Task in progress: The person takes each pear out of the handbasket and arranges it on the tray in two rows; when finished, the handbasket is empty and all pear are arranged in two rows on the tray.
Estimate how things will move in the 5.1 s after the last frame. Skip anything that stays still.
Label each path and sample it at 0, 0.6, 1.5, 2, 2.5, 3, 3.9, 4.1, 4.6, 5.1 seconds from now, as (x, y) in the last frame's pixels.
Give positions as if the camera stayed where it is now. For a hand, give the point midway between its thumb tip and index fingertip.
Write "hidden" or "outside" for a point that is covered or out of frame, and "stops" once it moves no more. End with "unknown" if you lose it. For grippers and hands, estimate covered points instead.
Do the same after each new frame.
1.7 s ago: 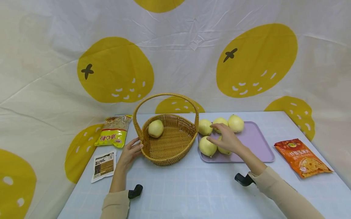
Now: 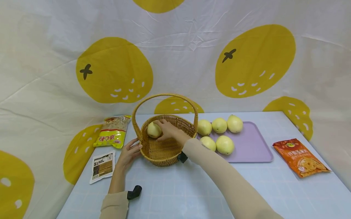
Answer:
pale yellow pear: (155, 129) (155, 130) (156, 134) (157, 134) (162, 130) (173, 131) (228, 135) (241, 135) (246, 142) (243, 144)
right hand: (153, 132) (154, 131) (153, 133) (154, 133) (158, 129) (170, 130) (227, 134) (240, 134) (245, 140) (240, 142)

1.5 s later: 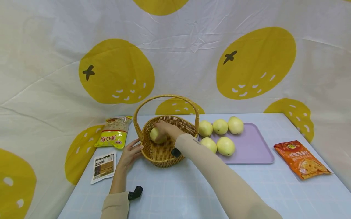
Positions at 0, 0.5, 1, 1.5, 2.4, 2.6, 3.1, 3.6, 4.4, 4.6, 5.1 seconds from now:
pale yellow pear: (157, 135) (158, 135) (163, 131) (175, 132) (229, 136) (242, 136) (247, 143) (244, 146) stops
right hand: (154, 134) (155, 134) (159, 130) (171, 131) (228, 135) (241, 135) (246, 141) (241, 143) (242, 145) stops

